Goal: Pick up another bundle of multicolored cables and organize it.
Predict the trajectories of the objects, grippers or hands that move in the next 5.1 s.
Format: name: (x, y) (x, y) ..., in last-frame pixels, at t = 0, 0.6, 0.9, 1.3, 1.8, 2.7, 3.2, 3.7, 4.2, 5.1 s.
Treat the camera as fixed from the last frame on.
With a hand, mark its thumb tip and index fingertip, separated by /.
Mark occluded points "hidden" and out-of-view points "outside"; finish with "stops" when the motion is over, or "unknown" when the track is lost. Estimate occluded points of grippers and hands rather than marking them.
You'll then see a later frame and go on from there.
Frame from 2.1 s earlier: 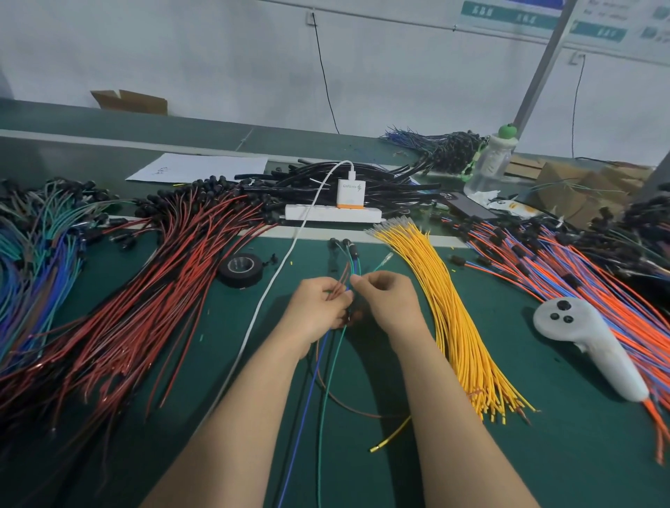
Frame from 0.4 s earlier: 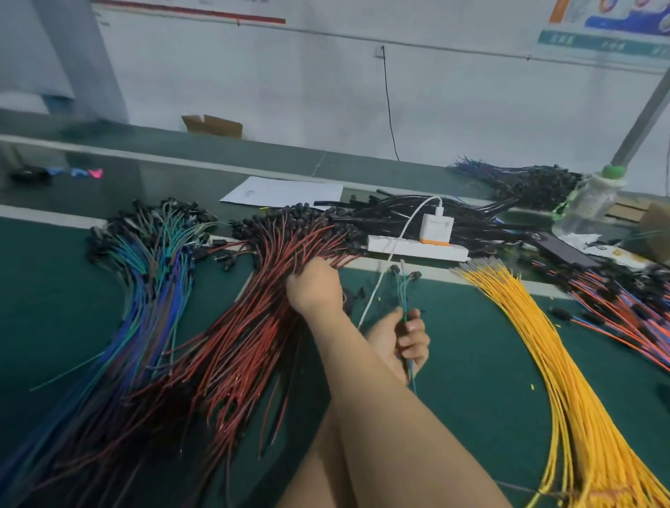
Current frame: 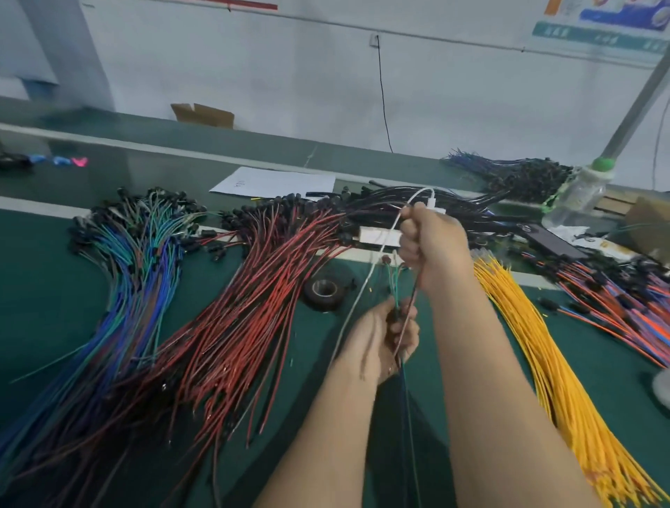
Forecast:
bundle of multicolored cables: (401, 351) (415, 366) (407, 363) (432, 344) (436, 367) (488, 302) (520, 337) (475, 279) (513, 292) (544, 265)
left hand: (396, 302)/(411, 305) (420, 308)/(439, 311) (418, 298)/(436, 313) (446, 261)/(469, 279) (442, 308)/(458, 313) (494, 226)/(508, 231) (534, 273)/(552, 276) (455, 220)/(469, 220) (535, 176)/(535, 227) (467, 279)/(470, 303)
right hand: (411, 211)/(401, 214) (430, 347)/(422, 368) (420, 357)/(415, 373) (502, 337)/(520, 331) (453, 313)/(453, 320) (573, 328)/(577, 310) (520, 236)/(524, 243) (493, 268)/(500, 294) (527, 206)/(528, 234) (504, 233)/(501, 258)

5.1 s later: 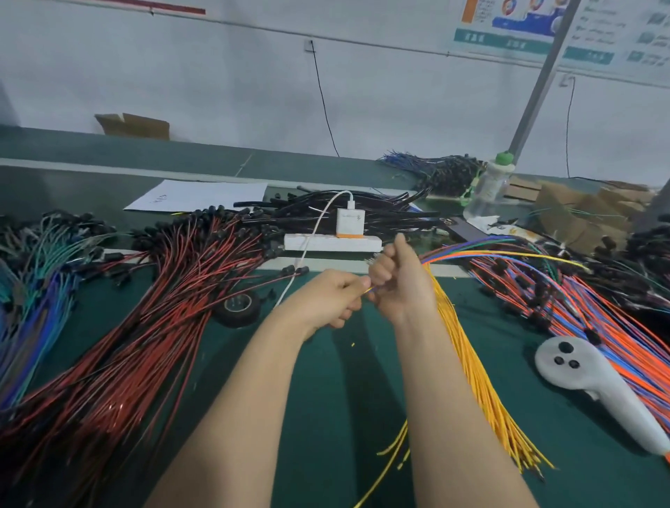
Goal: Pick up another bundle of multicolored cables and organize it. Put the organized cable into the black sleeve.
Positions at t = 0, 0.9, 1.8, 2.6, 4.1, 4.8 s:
bundle of multicolored cables: (434, 260) (412, 266) (430, 254) (436, 279) (501, 288) (502, 290)
black tubular sleeve: hidden hidden (295, 160) (265, 299) (367, 286) (382, 273)
left hand: (370, 279)/(371, 303) (268, 239)/(265, 232) (198, 143)/(193, 128) (364, 277)/(382, 280) (387, 338)/(382, 351) (394, 330)/(400, 339)
right hand: (403, 232)/(398, 256) (386, 251)/(371, 260) (415, 232)/(367, 238) (389, 277)/(389, 292) (494, 280)/(478, 292) (491, 278)/(473, 288)

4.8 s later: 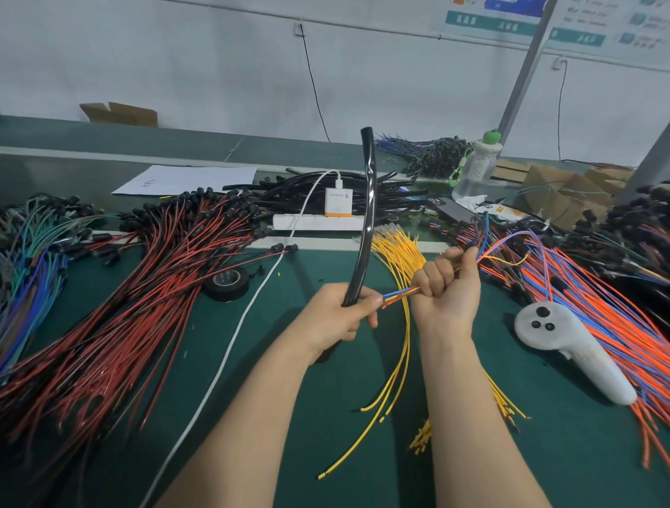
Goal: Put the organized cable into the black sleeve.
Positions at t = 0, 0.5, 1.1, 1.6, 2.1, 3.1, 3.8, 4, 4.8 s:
bundle of multicolored cables: (479, 255) (471, 256) (466, 256) (466, 258) (468, 260) (472, 265) (471, 257) (469, 260) (481, 271)
black tubular sleeve: (365, 243) (358, 255) (350, 236) (353, 239) (345, 237) (354, 237) (266, 243) (266, 249) (287, 273)
left hand: (377, 297)/(383, 305) (377, 279)/(391, 291) (384, 273)/(404, 280) (397, 279)/(410, 278) (386, 274)/(409, 275) (395, 291)/(408, 285) (319, 232)/(336, 241) (326, 242)/(343, 251) (382, 280)/(383, 280)
right hand: (470, 245)/(452, 255) (457, 248)/(442, 263) (448, 246)/(441, 260) (448, 246)/(442, 259) (452, 248)/(446, 259) (457, 259)/(450, 268) (446, 241)/(440, 255) (451, 246)/(445, 258) (468, 259)/(459, 267)

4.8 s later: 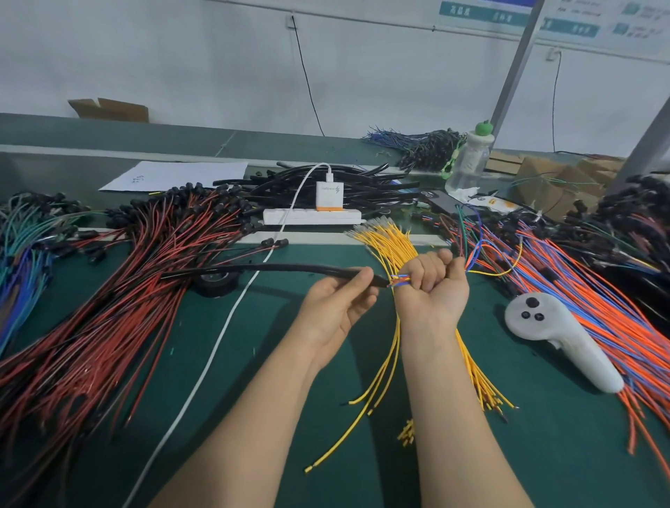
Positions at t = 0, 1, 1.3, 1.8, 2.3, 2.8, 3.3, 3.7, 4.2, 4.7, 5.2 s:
bundle of multicolored cables: (469, 262) (487, 264) (489, 264) (493, 262) (492, 256) (494, 265) (491, 263) (412, 247) (405, 263) (370, 258) (374, 257)
black tubular sleeve: (274, 267) (267, 303) (268, 303) (262, 301) (256, 293) (278, 288) (252, 309) (211, 296) (210, 260) (173, 266) (215, 269)
left hand: (370, 273)/(372, 273) (383, 273)/(380, 270) (385, 274)/(385, 273) (379, 271)/(379, 268) (373, 266)/(372, 262) (392, 276)/(392, 275) (391, 275)/(388, 273) (365, 259)/(365, 255) (352, 262)/(355, 267) (327, 248)/(331, 248) (341, 252)/(345, 252)
right hand: (457, 251)/(447, 258) (482, 254)/(458, 257) (482, 251)/(456, 257) (485, 246)/(454, 251) (483, 235)/(446, 245) (489, 248)/(458, 253) (486, 246)/(454, 251) (373, 231)/(334, 240) (397, 234)/(375, 258) (410, 233)/(392, 252) (418, 231)/(416, 240)

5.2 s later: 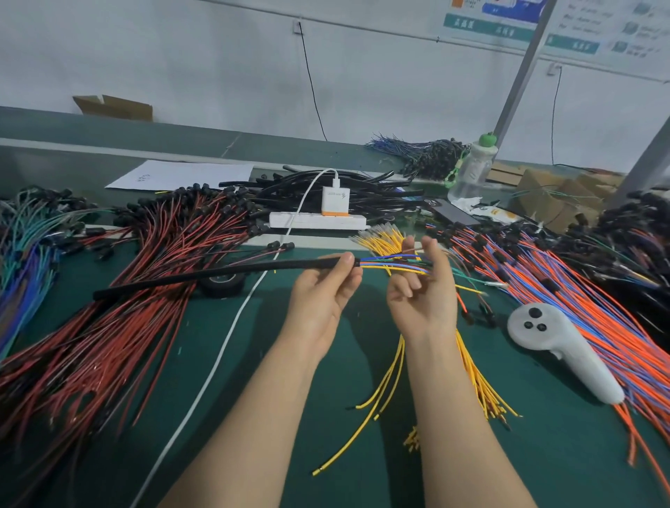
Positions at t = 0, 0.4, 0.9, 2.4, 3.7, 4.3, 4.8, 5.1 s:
black tubular sleeve: (225, 270) (229, 268) (231, 250) (259, 266) (248, 255) (254, 264) (250, 254) (255, 249)
left hand: (349, 257)/(354, 258) (362, 258)/(381, 276) (334, 248)/(349, 246) (350, 256)/(354, 263) (350, 252)/(344, 259) (346, 248)/(352, 261) (340, 242)/(345, 258) (345, 243)/(359, 248)
right hand: (426, 240)/(424, 248) (416, 241)/(392, 266) (426, 250)/(408, 266) (426, 231)/(399, 264) (416, 233)/(388, 262) (396, 227)/(380, 265) (402, 222)/(383, 262) (414, 221)/(389, 258)

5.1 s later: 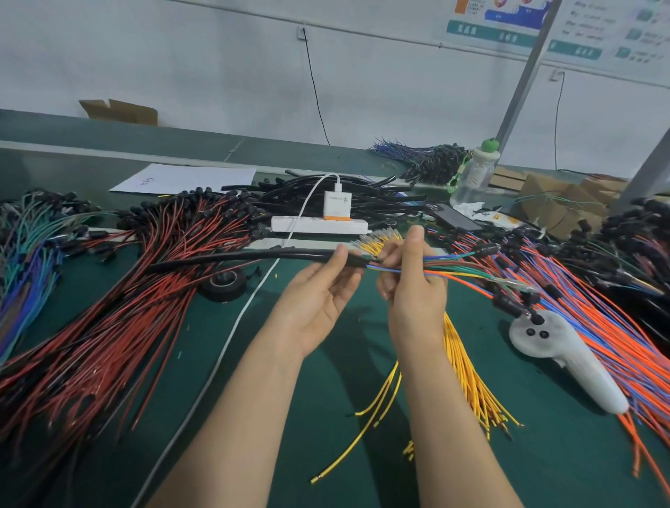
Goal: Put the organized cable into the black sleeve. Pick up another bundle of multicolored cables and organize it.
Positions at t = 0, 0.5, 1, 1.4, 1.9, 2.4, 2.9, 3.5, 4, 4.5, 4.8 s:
bundle of multicolored cables: (382, 268) (388, 270) (390, 265) (386, 272) (404, 275) (391, 273) (396, 281) (569, 30) hidden hidden hidden
black tubular sleeve: (256, 253) (230, 250) (222, 267) (231, 277) (259, 276) (247, 283) (244, 283) (432, 153) hidden hidden hidden
left hand: (346, 249)/(359, 253) (356, 250)/(370, 253) (360, 249)/(374, 253) (371, 263)/(381, 266) (365, 260)/(385, 262) (360, 261)/(379, 259) (375, 279)/(386, 280) (522, 55)/(534, 83) outside (616, 219)/(638, 221) (329, 205)/(335, 197)
right hand: (415, 227)/(390, 264) (425, 240)/(397, 263) (430, 239)/(401, 233) (417, 250)/(382, 255) (422, 259)/(414, 265) (450, 255)/(402, 245) (434, 265)/(401, 265) (562, 127)/(492, 136) outside (629, 218)/(632, 201) (333, 208)/(333, 201)

